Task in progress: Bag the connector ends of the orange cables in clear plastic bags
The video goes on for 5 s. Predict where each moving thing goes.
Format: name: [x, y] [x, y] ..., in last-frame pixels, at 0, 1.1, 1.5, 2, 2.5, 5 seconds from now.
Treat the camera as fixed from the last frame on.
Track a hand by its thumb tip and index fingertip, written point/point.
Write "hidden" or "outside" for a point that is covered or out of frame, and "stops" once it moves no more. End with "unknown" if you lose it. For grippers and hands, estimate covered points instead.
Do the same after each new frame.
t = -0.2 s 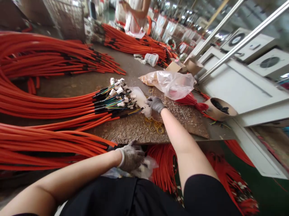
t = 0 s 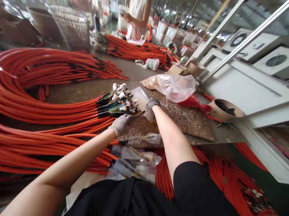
orange cable with connector: [99, 127] [112, 140] [110, 142] [105, 139] hidden [105, 146]
small clear plastic bag: [142, 101] [163, 127] [162, 127] [156, 126] hidden [152, 178]
left hand: [134, 127]/[135, 123] [150, 132]/[149, 127] [148, 133]/[148, 130] [143, 125]/[144, 121] unknown
right hand: [148, 103]/[149, 102] [158, 127]/[151, 120] [167, 121]/[162, 115] [148, 131]/[150, 123] [147, 127]/[147, 123] [139, 103]/[144, 103]

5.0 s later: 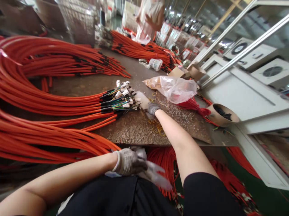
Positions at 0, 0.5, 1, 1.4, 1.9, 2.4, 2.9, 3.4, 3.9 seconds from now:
orange cable with connector: [104, 142] [109, 138] [109, 138] hidden hidden hidden hidden hidden hidden
orange cable with connector: [97, 125] [89, 128] [102, 136] [106, 133] [97, 135] [93, 132] [106, 131] [105, 131] [103, 130]
small clear plastic bag: [154, 173] [146, 154] stops
small clear plastic bag: [143, 100] [165, 96] [158, 127] [155, 122] [163, 125] [162, 117] [153, 109] [153, 108] [148, 105]
yellow rubber band: hidden hidden hidden hidden hidden hidden hidden [153, 119] [144, 127]
left hand: [142, 162]/[147, 161] [117, 118]/[117, 115] [155, 123]/[148, 120] [150, 129]/[149, 123] [142, 131]/[143, 124] [148, 127]/[147, 127] [148, 118]/[144, 120] [150, 119]/[145, 120] [147, 120]/[144, 118]
right hand: [141, 102]/[146, 102] [163, 103]/[160, 105] [157, 125]/[156, 129] [167, 121]/[150, 118] [150, 121]/[149, 118] [149, 119]/[151, 115] [151, 122]/[151, 120] [152, 119]/[151, 121] [151, 128]/[145, 126]

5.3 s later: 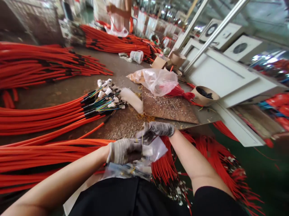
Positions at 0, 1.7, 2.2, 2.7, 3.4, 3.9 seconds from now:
orange cable with connector: [95, 142] [101, 142] hidden hidden hidden hidden
orange cable with connector: [93, 130] [75, 142] [83, 139] [86, 140] [90, 141] hidden
small clear plastic bag: [153, 150] [144, 143] hidden hidden hidden hidden
small clear plastic bag: [132, 100] hidden [139, 112] [139, 117] [142, 113] hidden
left hand: [143, 149]/[140, 152] [111, 124]/[109, 121] [131, 112]/[128, 109] unknown

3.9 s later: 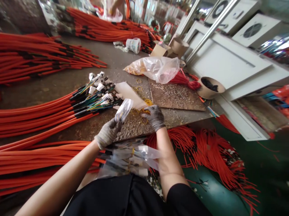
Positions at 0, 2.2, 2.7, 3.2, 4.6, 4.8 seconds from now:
orange cable with connector: hidden [64, 128] [64, 128] outside [47, 126] [44, 139]
small clear plastic bag: hidden [113, 110] [139, 151] [129, 127] stops
small clear plastic bag: hidden [127, 97] [127, 96] [138, 88] [113, 109] [107, 112]
yellow rubber band: [144, 112] hidden hidden [121, 134] hidden hidden

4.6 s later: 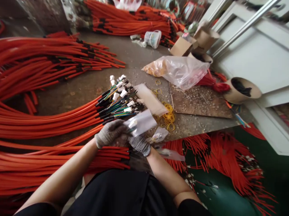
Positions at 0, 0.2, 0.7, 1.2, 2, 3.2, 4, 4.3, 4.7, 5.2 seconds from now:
orange cable with connector: [84, 138] [84, 153] [89, 152] [77, 161] [76, 159] [80, 161] hidden hidden hidden hidden
orange cable with connector: hidden hidden hidden hidden hidden [83, 141] [70, 130] [60, 145] [90, 171] [89, 165]
small clear plastic bag: [141, 123] [137, 128] [129, 120] [120, 123] [130, 132] [153, 181] hidden hidden hidden hidden
small clear plastic bag: hidden hidden hidden hidden hidden [145, 104] [180, 130] [165, 113] [169, 141] [159, 143]
yellow rubber band: hidden hidden hidden [143, 119] [128, 138] hidden hidden hidden hidden hidden
left hand: [124, 127]/[125, 125] [125, 137]/[126, 135] [127, 131]/[126, 131] [127, 138]/[126, 130] [128, 138]/[129, 127] [132, 177]/[132, 175] [118, 125]/[113, 123] [91, 108]/[87, 113] [146, 141]/[143, 128] [142, 140]/[140, 135]
right hand: [124, 135]/[126, 134] [126, 141]/[125, 135] [150, 118]/[151, 116] [142, 121]/[142, 121] [125, 140]/[125, 128] unknown

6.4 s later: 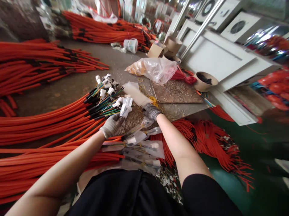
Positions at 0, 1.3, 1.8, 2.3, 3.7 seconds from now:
orange cable with connector: [86, 142] [69, 147] [80, 146] [75, 148] [88, 151]
small clear plastic bag: [126, 107] [115, 108] [126, 116] [133, 133] [137, 138]
yellow rubber band: hidden [114, 123] [120, 118] [121, 140] hidden
left hand: [126, 118]/[123, 120] [115, 118]/[115, 109] [116, 118]/[118, 120] [124, 130]/[123, 134] [114, 129]/[115, 126]
right hand: [144, 113]/[142, 112] [117, 119]/[117, 122] [134, 103]/[117, 104] [134, 106]/[131, 115] unknown

